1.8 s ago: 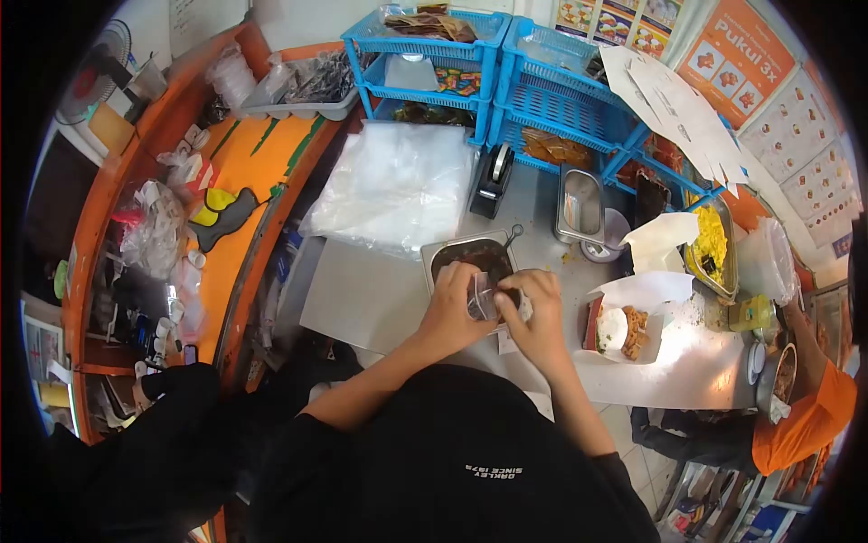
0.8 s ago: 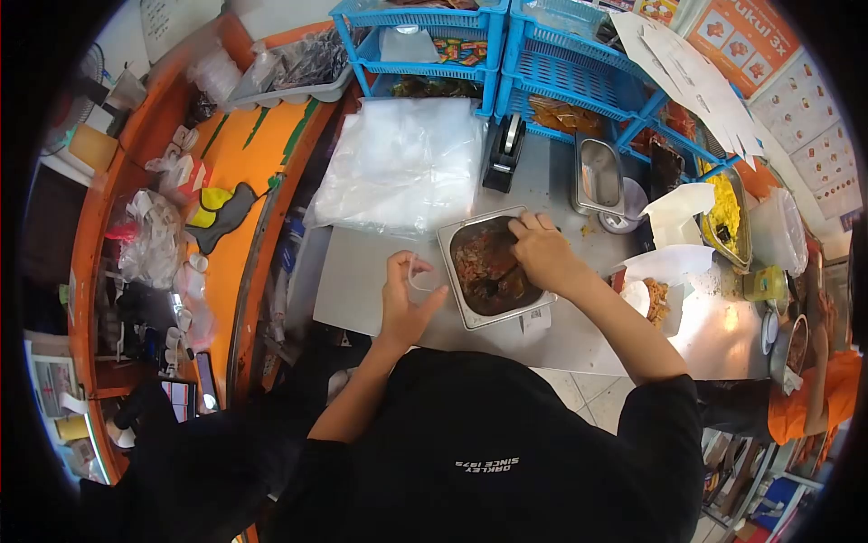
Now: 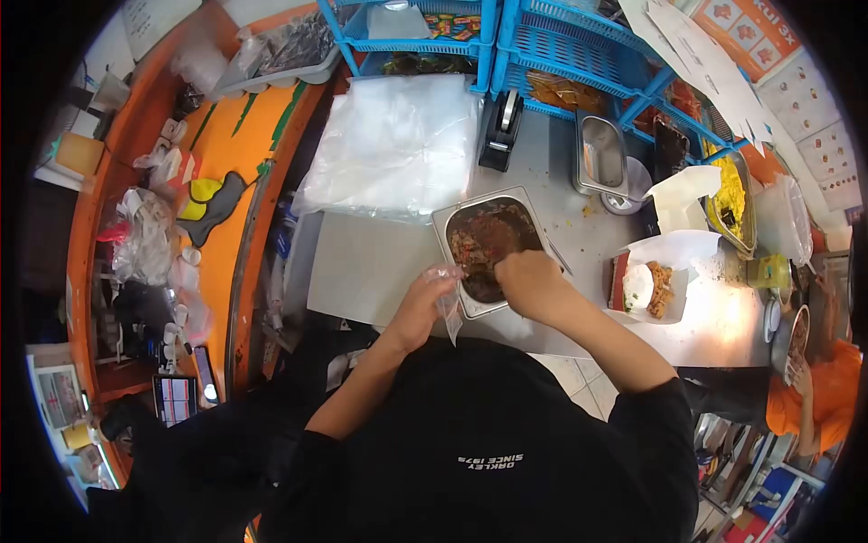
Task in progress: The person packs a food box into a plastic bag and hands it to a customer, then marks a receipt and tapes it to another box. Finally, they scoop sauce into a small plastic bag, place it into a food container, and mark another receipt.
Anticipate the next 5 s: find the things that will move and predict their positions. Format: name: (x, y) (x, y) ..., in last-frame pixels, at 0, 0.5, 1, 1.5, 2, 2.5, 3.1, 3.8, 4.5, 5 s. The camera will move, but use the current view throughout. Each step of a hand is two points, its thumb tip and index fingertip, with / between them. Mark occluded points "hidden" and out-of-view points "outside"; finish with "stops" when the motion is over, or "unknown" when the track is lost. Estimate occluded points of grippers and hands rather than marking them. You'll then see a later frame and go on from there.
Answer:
small clear plastic sauce bag: (448, 299) (450, 297) (450, 297) (452, 299) (438, 284) (472, 244) (510, 233) (500, 232) (503, 251) (499, 268)
small black ladle: (488, 278) (488, 278) (492, 277) (491, 288) (502, 288) (557, 271) (570, 251) (563, 254) (588, 310) (588, 310)
left hand: (446, 277)/(457, 270) (447, 275)/(458, 268) (446, 277)/(456, 269) (449, 280)/(460, 272) (446, 280)/(442, 261) (472, 265)/(485, 230) (526, 258)/(518, 220) (522, 251)/(508, 211) (526, 270)/(490, 228) (502, 248)/(505, 243)
right hand: (509, 273)/(511, 277) (510, 275)/(512, 277) (518, 267)/(517, 265) (522, 279)/(519, 276) (533, 282)/(523, 275) (587, 273)/(583, 269) (593, 256)/(599, 262) (584, 261)/(589, 261) (506, 268)/(506, 251) (515, 258)/(518, 249)

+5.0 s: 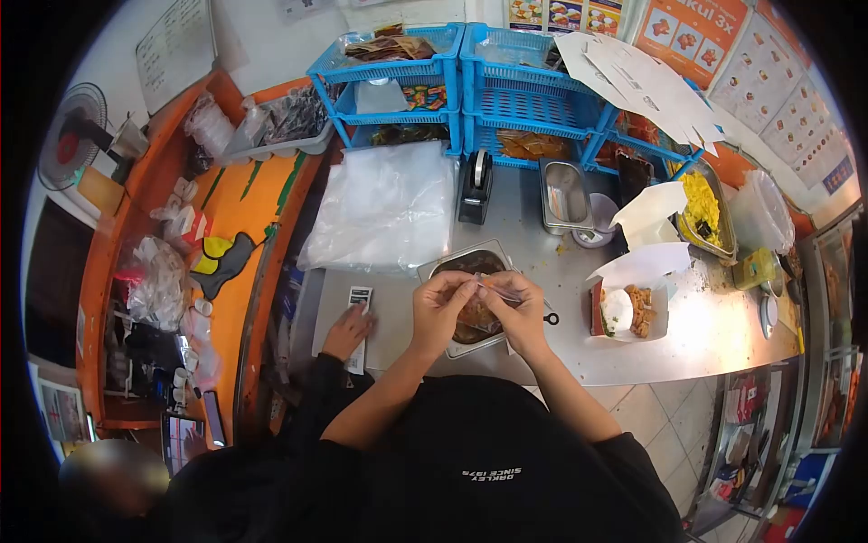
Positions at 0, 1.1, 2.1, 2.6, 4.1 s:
small clear plastic sauce bag: (479, 307) (638, 316) (646, 299) stops
square steel pan of sauce: (469, 293) (483, 296) (486, 240) stops
white pen: hidden (544, 286) (568, 301) (580, 324) (555, 317)
printed paper receipt: (519, 341) (519, 341) (519, 341) (530, 320) (530, 312)
left hand: (471, 282)/(474, 277) (452, 250)/(454, 241) (447, 271)/(445, 273) (522, 338)/(521, 315) (531, 342)/(524, 299)
right hand: (482, 288)/(484, 281) (629, 302)/(637, 301) (563, 318)/(568, 317) (583, 319)/(570, 325) (540, 312)/(547, 324)

